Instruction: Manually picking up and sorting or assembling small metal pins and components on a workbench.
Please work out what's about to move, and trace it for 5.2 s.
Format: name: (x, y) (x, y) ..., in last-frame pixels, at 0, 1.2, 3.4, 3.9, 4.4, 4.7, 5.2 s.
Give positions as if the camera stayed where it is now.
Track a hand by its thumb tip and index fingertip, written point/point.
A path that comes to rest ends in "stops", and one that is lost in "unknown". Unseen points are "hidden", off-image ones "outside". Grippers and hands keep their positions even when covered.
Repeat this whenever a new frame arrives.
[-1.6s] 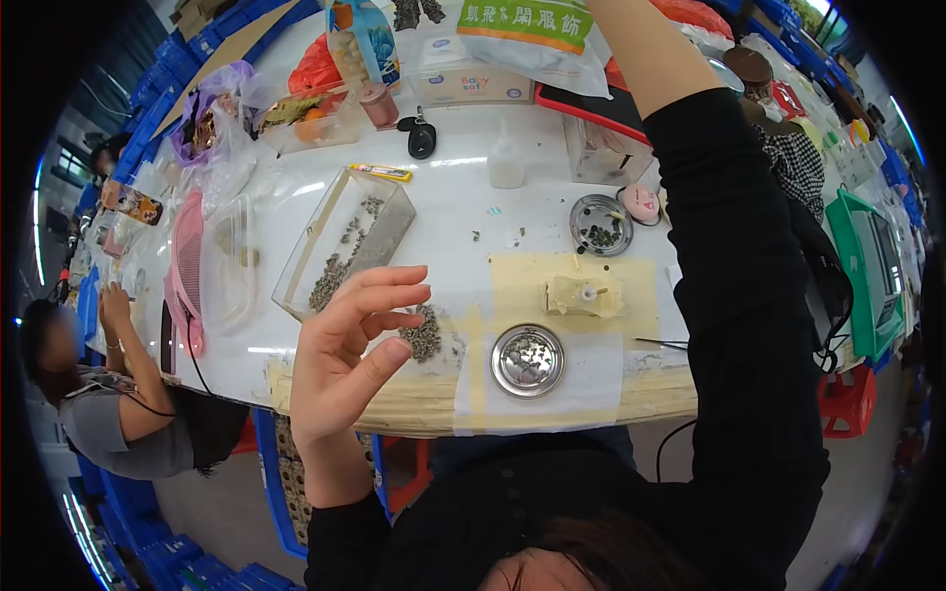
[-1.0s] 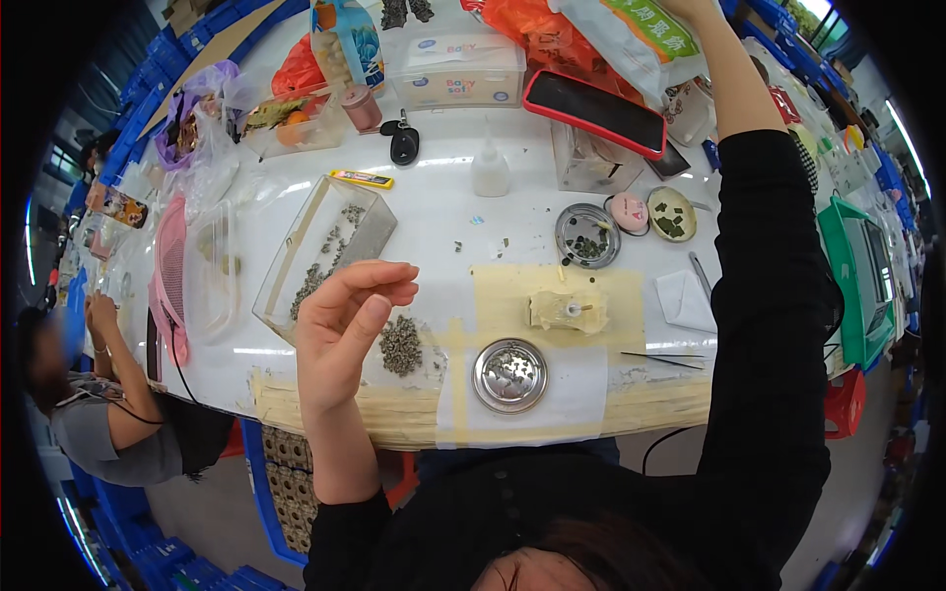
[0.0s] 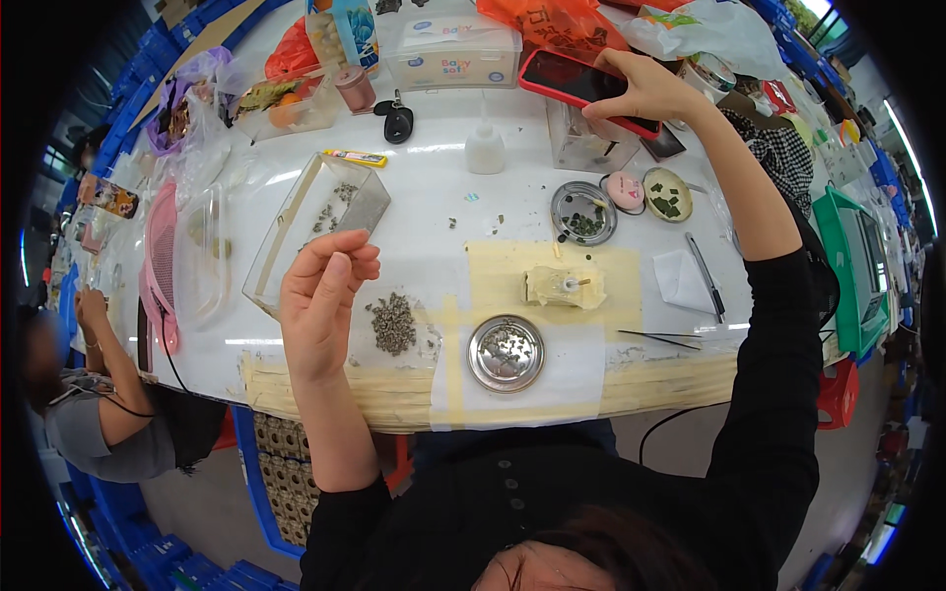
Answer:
right hand: (592, 113)/(601, 74) (637, 76)/(632, 92) (626, 70)/(628, 89) (635, 60)/(637, 88) (639, 60)/(641, 86) (664, 49)/(655, 81) (650, 82)/(654, 100)

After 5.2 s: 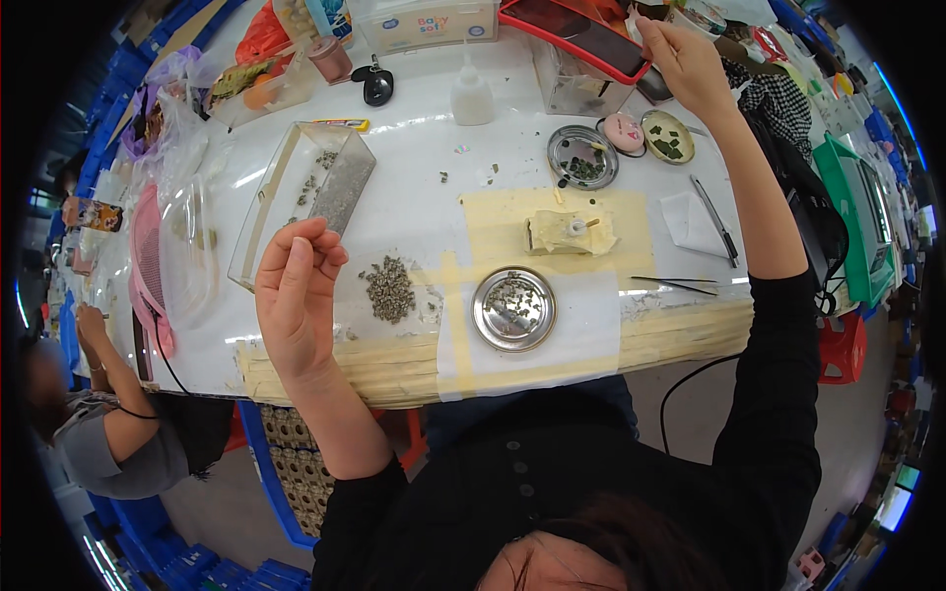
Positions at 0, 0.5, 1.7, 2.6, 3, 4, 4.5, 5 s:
right hand: (641, 23)/(647, 43) outside/(602, 14) outside/(637, 46) outside/(611, 26) outside/(620, 35) outside/(632, 34) (644, 12)/(643, 43) (639, 5)/(635, 28)

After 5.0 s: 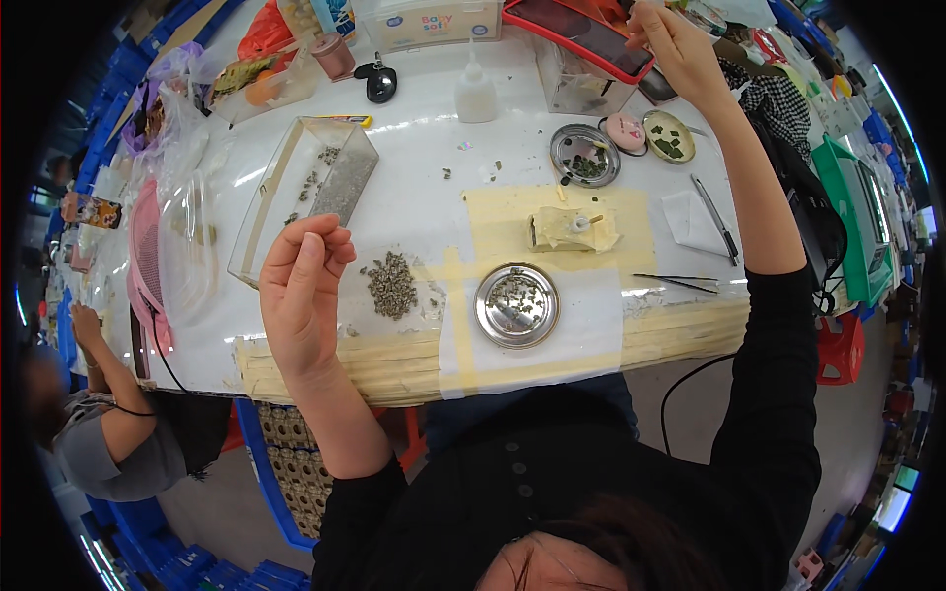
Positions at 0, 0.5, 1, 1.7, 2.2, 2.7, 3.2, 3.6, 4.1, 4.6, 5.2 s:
smartphone in red case: (578, 35) (574, 35) (575, 30) (594, 46) stops
small metal component: hidden hidden hidden (412, 265) (438, 295) (442, 286) (462, 286) (535, 287) (547, 285) (546, 285) (553, 293)
right hand: (640, 6)/(636, 29) (580, 3)/outside (561, 46)/outside (692, 20)/outside (794, 464)/(811, 324) (667, 452)/(661, 367) (577, 377)/(578, 342) (540, 300)/(550, 288) (553, 286)/(554, 278) (552, 289)/(555, 275) (559, 293)/(549, 291)

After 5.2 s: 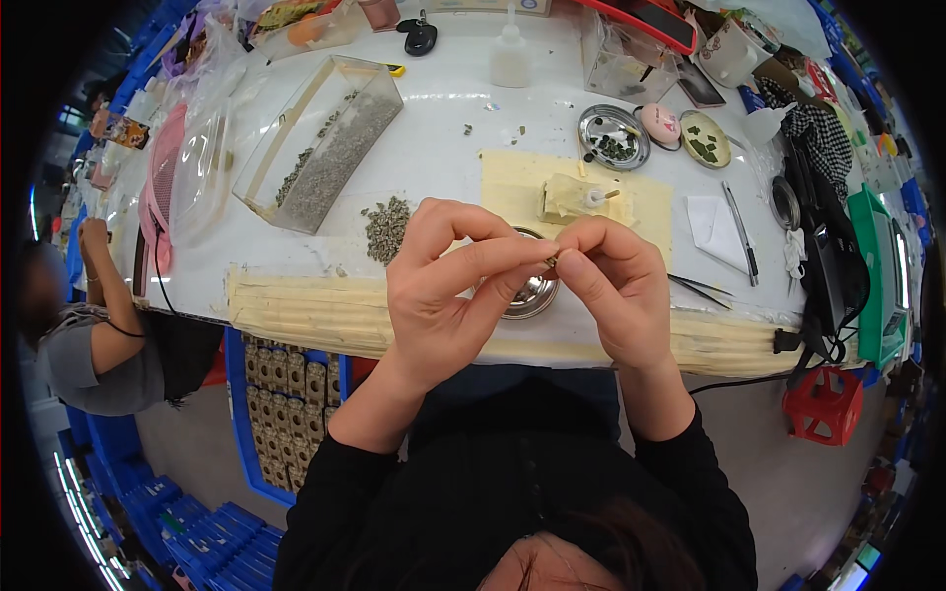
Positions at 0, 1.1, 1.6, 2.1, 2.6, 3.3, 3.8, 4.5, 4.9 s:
small metal component: (553, 260) (544, 257) (543, 259) (544, 259) (544, 258) (535, 239) (541, 243) stops
thin tan applicator stick: (610, 194) (610, 194) (610, 194) (610, 194) (610, 194) (611, 192) (610, 239) (605, 234) (633, 217)
right hand: (559, 261)/(549, 258) (550, 261)/(551, 260) (550, 264)/(552, 263) (553, 263)/(534, 253) (551, 261)/(543, 260) (619, 199)/(628, 190) (604, 230)/(615, 228) (599, 225)/(612, 225) (630, 209)/(638, 213)

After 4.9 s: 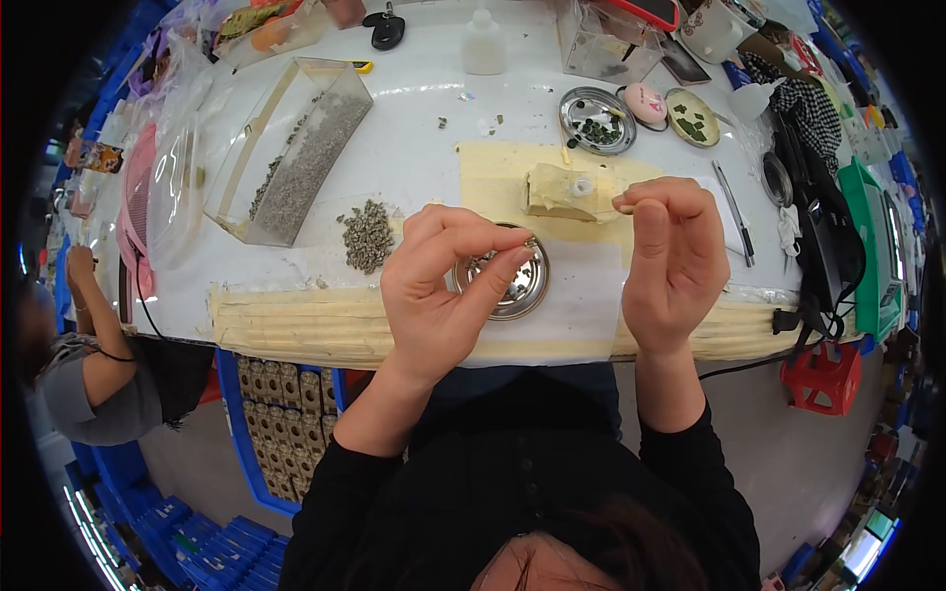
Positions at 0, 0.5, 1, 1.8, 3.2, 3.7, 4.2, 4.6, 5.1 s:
small metal component: (532, 242) (528, 250) (534, 252) (533, 252) (513, 237) (530, 258) (536, 261) (531, 250) (538, 256)
thin tan applicator stick: (625, 207) (597, 191) hidden hidden hidden hidden hidden hidden hidden
left hand: (513, 255)/(512, 239) (519, 263)/(515, 241) (521, 262)/(520, 245) (519, 261)/(519, 242) (506, 249)/(501, 231) (518, 268)/(522, 252) (522, 276)/(524, 258) (511, 262)/(518, 246) (522, 265)/(527, 251)
right hand: (621, 198)/(630, 202) (597, 196)/(603, 182) (540, 249)/(543, 245) (542, 256)/(522, 252) (526, 265)/(522, 228) (533, 262)/(532, 256) (548, 251)/(531, 264) (542, 253)/(543, 245) (549, 254)/(535, 254)

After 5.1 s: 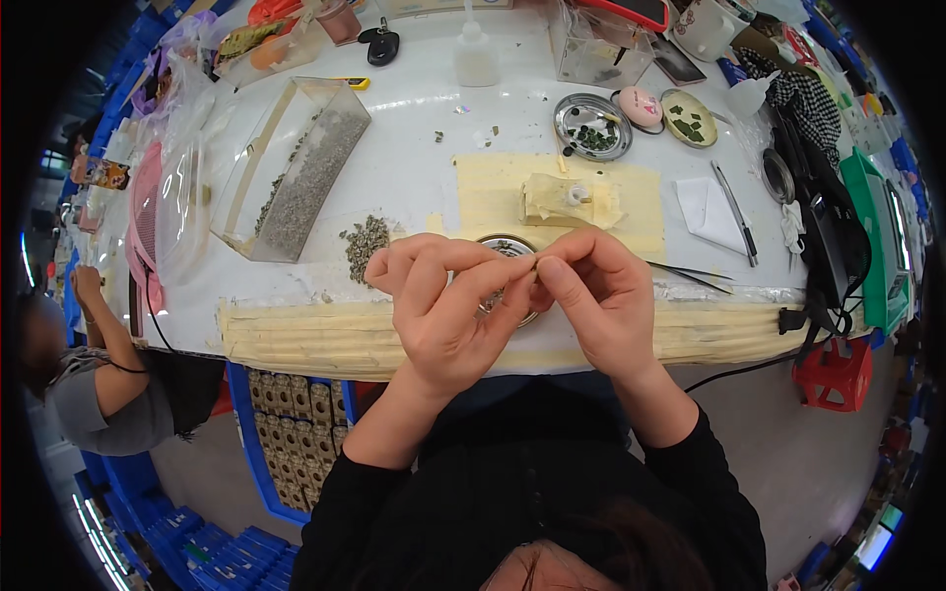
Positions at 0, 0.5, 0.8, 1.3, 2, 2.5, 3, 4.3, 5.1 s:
small metal component: (535, 266) (534, 263) (532, 259) (538, 268) (545, 276) (527, 259) (536, 267) (512, 252) (537, 265)
left hand: (520, 276)/(523, 262) (518, 284)/(523, 261) (515, 279)/(517, 258) (524, 282)/(522, 268) (528, 281)/(531, 269) (510, 277)/(513, 254) (522, 278)/(521, 262) (509, 269)/(505, 252) (517, 279)/(522, 266)
right hand: (546, 264)/(532, 265) (536, 269)/(540, 261) (533, 265)/(539, 257) (546, 263)/(539, 267) (541, 267)/(527, 270) (523, 282)/(522, 265) (534, 276)/(518, 273) (517, 279)/(518, 244) (542, 269)/(532, 266)

